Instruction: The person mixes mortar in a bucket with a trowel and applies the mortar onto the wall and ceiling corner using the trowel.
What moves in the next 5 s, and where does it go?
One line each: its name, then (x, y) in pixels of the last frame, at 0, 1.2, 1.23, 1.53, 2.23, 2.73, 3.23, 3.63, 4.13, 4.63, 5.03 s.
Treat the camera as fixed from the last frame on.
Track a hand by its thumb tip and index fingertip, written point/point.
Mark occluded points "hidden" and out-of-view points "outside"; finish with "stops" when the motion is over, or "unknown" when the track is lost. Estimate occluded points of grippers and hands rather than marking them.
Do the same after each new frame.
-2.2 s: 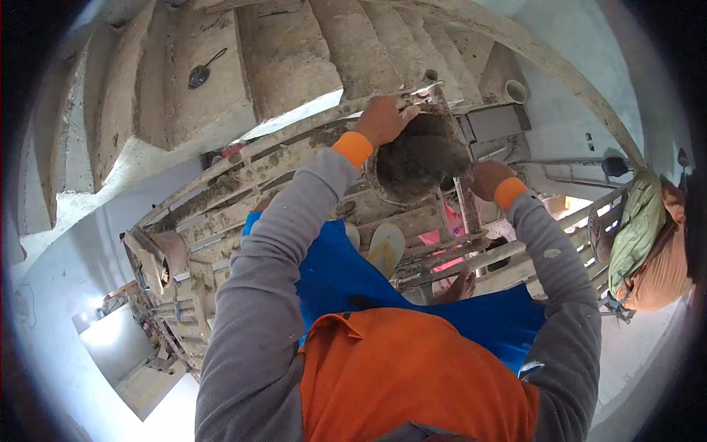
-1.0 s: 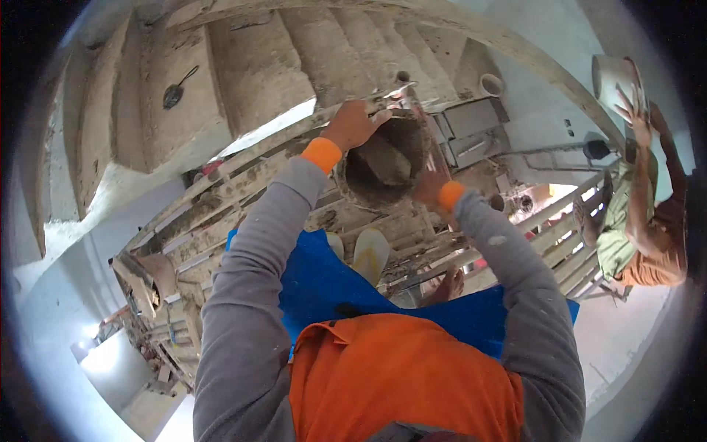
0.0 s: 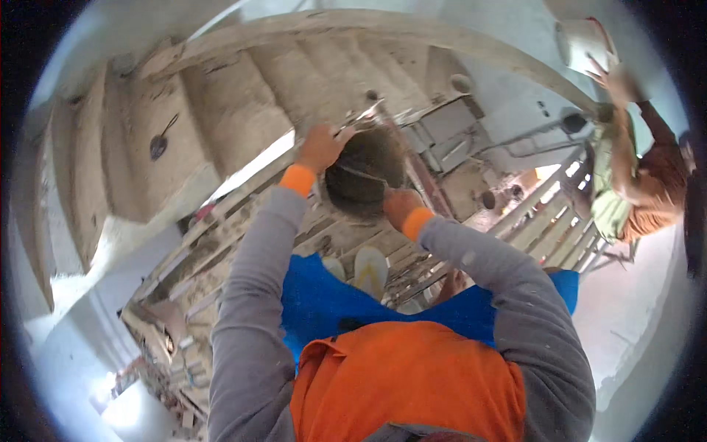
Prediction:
pointed trowel with wooden handle: (370, 182) (394, 163) (397, 163) (448, 171) (581, 171) (643, 278) (646, 275) (642, 271) (650, 266) (658, 279) (644, 271)
dark mortar bucket: (362, 175) (372, 172) (373, 172) (348, 169) (336, 166) stops
left hand: (345, 127)/(334, 126) (346, 130)/(333, 131) (345, 131)/(332, 133) (309, 129)/(297, 138) (299, 125)/(294, 129) (315, 125)/(300, 118) (324, 128)/(303, 119) (324, 128)/(302, 120) (322, 123)/(295, 108) (358, 94)/(336, 69) (460, 115)/(457, 85)
right hand: (390, 199)/(392, 198) (424, 198)/(420, 183) (428, 197)/(425, 181) (471, 184)/(469, 174) (529, 221)/(529, 213) (628, 274)/(625, 269) (623, 270)/(623, 260) (622, 264)/(621, 254) (639, 274)/(637, 249) (644, 282)/(634, 270) (633, 264)/(628, 265)

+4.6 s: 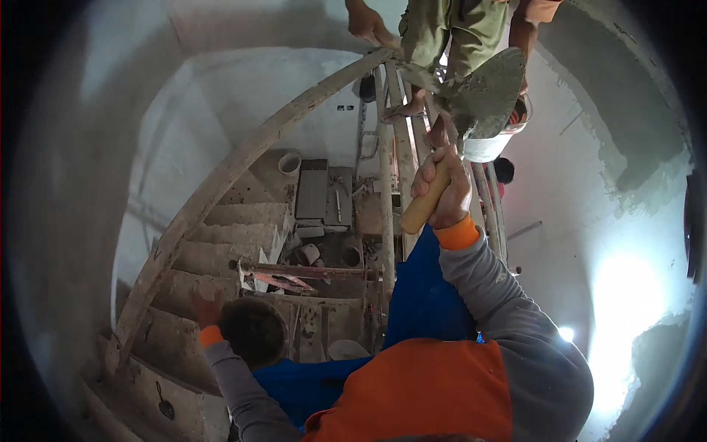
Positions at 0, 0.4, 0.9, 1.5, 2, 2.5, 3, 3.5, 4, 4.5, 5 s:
pointed trowel with wooden handle: (466, 122) (449, 142) (439, 144) (439, 142) (333, 43) stops
pointed trowel with wooden handle: (411, 70) (411, 70) (411, 70) (381, 61) (360, 79) (269, 242) (265, 251) (265, 287) (269, 289) (257, 320) (278, 308)
dark mortar bucket: (253, 331) (253, 331) (253, 331) (253, 331) (253, 331) (253, 331) (253, 331) (253, 331) (253, 331) (250, 325) (267, 324)
left hand: (217, 285)/(195, 282) (260, 239)/(242, 225) (327, 143)/(310, 121) (384, 65)/(346, 45) (338, 98)/(328, 78) (312, 241)/(314, 229) (320, 313)/(316, 278) (429, 386)/(459, 415) (337, 394)/(324, 401) (235, 353)/(227, 350) (237, 333)/(236, 325)
right hand: (457, 148)/(438, 157) (435, 154)/(433, 161) (431, 148)/(431, 155) (433, 148)/(428, 141) (410, 173)/(401, 173) (338, 242)/(312, 208) (319, 255)/(319, 247) (324, 269)/(312, 264) (321, 275)/(311, 262) (281, 299)/(274, 297) (297, 284)/(286, 277)

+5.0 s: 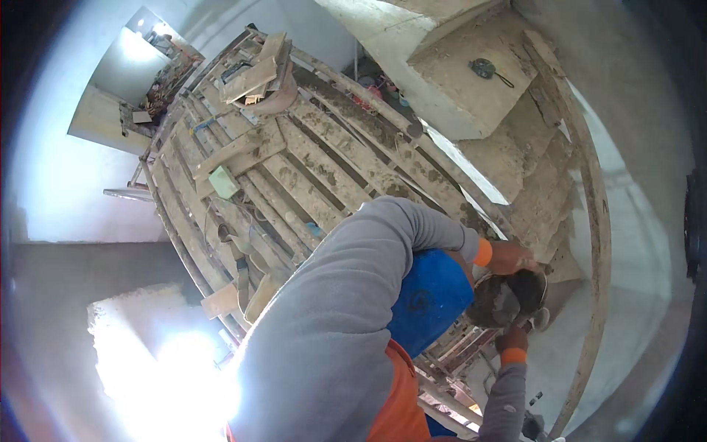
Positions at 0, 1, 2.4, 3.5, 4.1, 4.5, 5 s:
pointed trowel with wooden handle: (506, 309) (492, 306) (489, 310) (522, 314) (510, 315) (481, 316) (479, 293)
dark mortar bucket: (508, 296) (512, 297) (515, 310) (516, 304) (514, 309) (509, 308) (509, 300)
left hand: (530, 268)/(530, 264) (538, 263)/(535, 251) (551, 300)/(549, 291) (554, 280)/(547, 272) (548, 285)/(543, 276) (539, 281)/(534, 274) (540, 267)/(532, 260)
right hand: (501, 333)/(513, 329) (482, 331)/(486, 327) (485, 340)/(488, 335) (500, 345)/(512, 340) (490, 346)/(495, 344) (472, 339)/(476, 339) (470, 313)/(466, 311)

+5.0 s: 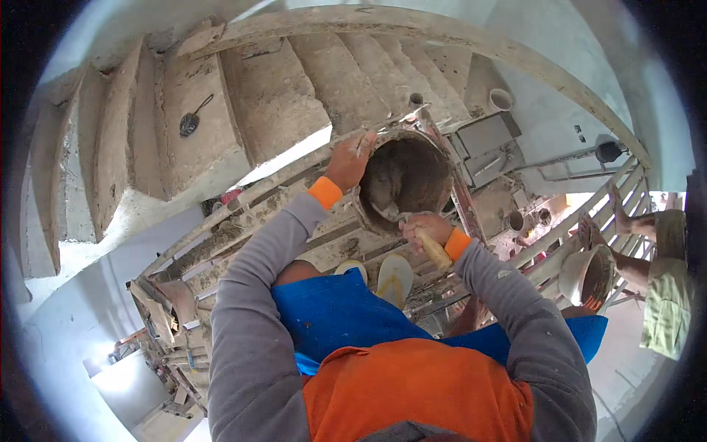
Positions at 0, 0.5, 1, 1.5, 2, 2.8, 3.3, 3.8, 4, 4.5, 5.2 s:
pointed trowel with wooden handle: (389, 208) (432, 167) (437, 160) (429, 193) (440, 169) (424, 193) (427, 158) (413, 171) (413, 194) (438, 181) (419, 208)
dark mortar bucket: (404, 180) (409, 169) (412, 173) (419, 177) (419, 179) (414, 177) (404, 172) (408, 176) (408, 181) (412, 181) (415, 190)
left hand: (374, 132)/(371, 133) (384, 114)/(379, 120) (395, 120)/(390, 120) (400, 121)/(395, 121) (407, 123)/(398, 123) (389, 121)/(382, 122) (378, 118)/(375, 120) (384, 124)/(377, 126) (388, 125)/(381, 126) (398, 130)/(392, 125) (411, 139)/(409, 133)
right hand: (407, 225)/(404, 228) (440, 203)/(444, 191) (447, 202)/(449, 198) (440, 220)/(443, 217) (443, 217)/(446, 208) (434, 217)/(435, 211) (429, 209)/(435, 209) (434, 209)/(435, 198) (434, 219)/(434, 210) (450, 221)/(450, 214) (436, 236)/(441, 216)

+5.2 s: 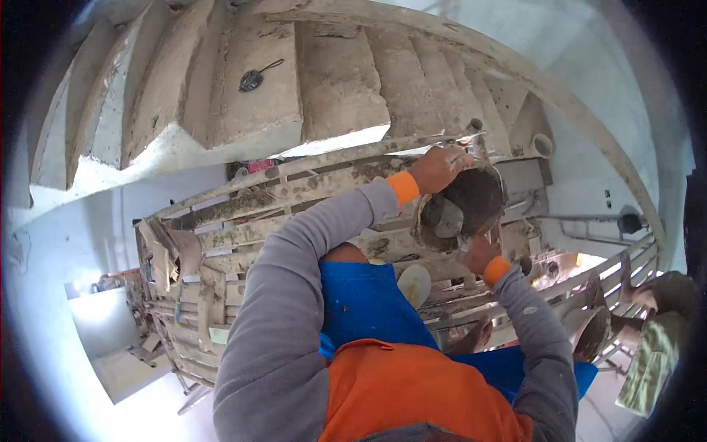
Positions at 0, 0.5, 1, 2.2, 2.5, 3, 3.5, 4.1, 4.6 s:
pointed trowel with wooden handle: (451, 224) (482, 195) (489, 204) (463, 227) (469, 212) (495, 195) (446, 231) (460, 213) (478, 222)
left hand: (470, 158)/(466, 152) (463, 142)/(454, 139) (464, 145)/(458, 140) (479, 152)/(473, 148) (474, 150)/(471, 144) (472, 145)/(464, 144) (467, 144)/(457, 145) (469, 140)/(459, 140) (466, 151)/(479, 140)
right hand: (461, 255)/(468, 238) (490, 240)/(497, 220) (517, 233)/(521, 226) (489, 244)/(487, 235) (492, 242)/(491, 234) (509, 230)/(513, 221) (462, 248)/(461, 244) (482, 233)/(474, 239) (502, 248)/(508, 248)

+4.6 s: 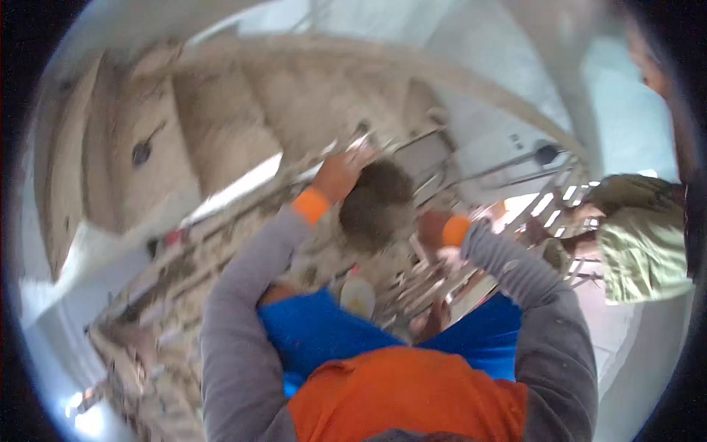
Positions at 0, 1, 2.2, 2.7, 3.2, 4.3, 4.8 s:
pointed trowel with wooden handle: (395, 221) (397, 232) (422, 223) (426, 226) (434, 230) (432, 236) (437, 230)
dark mortar bucket: (378, 204) (368, 191) (369, 202) (371, 201) (363, 194) (317, 186) (332, 183)
left hand: (361, 161)/(371, 146) (357, 141)/(339, 149) (371, 146)/(357, 147) (373, 145)/(355, 147) (347, 134)/(327, 140) (282, 129)/(268, 148) (295, 126)/(282, 146)
right hand: (428, 236)/(433, 233) (449, 264)/(442, 240) (469, 259)/(465, 236) (472, 257)/(471, 241) (478, 261)/(476, 242) stops

